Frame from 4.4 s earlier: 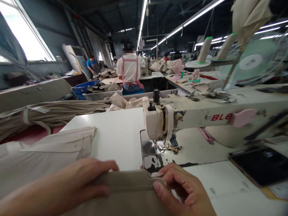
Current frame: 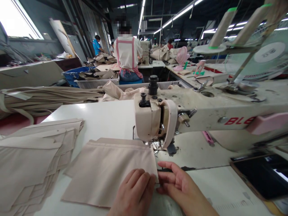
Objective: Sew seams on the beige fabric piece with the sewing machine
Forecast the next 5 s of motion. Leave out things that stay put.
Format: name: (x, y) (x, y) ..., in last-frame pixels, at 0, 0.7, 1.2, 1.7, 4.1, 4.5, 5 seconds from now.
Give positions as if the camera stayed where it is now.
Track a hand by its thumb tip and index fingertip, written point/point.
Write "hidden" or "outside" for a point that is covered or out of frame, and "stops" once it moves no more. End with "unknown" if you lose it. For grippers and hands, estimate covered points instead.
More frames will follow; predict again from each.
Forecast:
beige fabric piece: (112, 171) (111, 157) (110, 144) (117, 173) (129, 161) (128, 166) (130, 166)
left hand: (153, 185)/(157, 183) (142, 151)/(144, 156) (140, 139)/(140, 142) (137, 174)/(147, 171) (152, 208)/(147, 190) (152, 204)/(155, 208) (149, 194)/(149, 204)
right hand: (165, 185)/(156, 165) (156, 171)/(147, 171) (158, 167)/(147, 157) unknown

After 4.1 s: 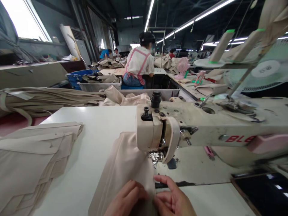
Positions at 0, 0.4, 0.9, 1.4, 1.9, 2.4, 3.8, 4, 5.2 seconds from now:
beige fabric piece: (126, 171) (125, 176) (127, 178) (128, 183) (126, 172) (127, 149) (113, 177) (112, 171) (112, 161)
left hand: outside/(144, 205) outside (146, 211)/outside outside outside/(150, 212) (137, 186)/(148, 184) unknown
right hand: (150, 196)/(150, 180) (152, 211)/(154, 186) outside/(152, 194) outside outside (157, 186)/(147, 182) (151, 174)/(148, 173) (150, 174)/(147, 173) (156, 184)/(148, 173)

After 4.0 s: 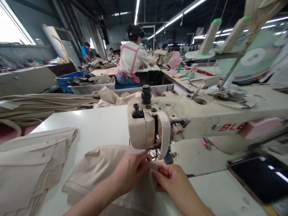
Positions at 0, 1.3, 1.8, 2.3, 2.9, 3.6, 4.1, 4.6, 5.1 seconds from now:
beige fabric piece: (110, 174) (110, 164) (108, 162) (105, 160) (105, 163) (105, 159) stops
left hand: (147, 165)/(150, 166) (141, 143)/(145, 146) unknown
right hand: (149, 172)/(147, 172) (157, 181)/(147, 171) unknown

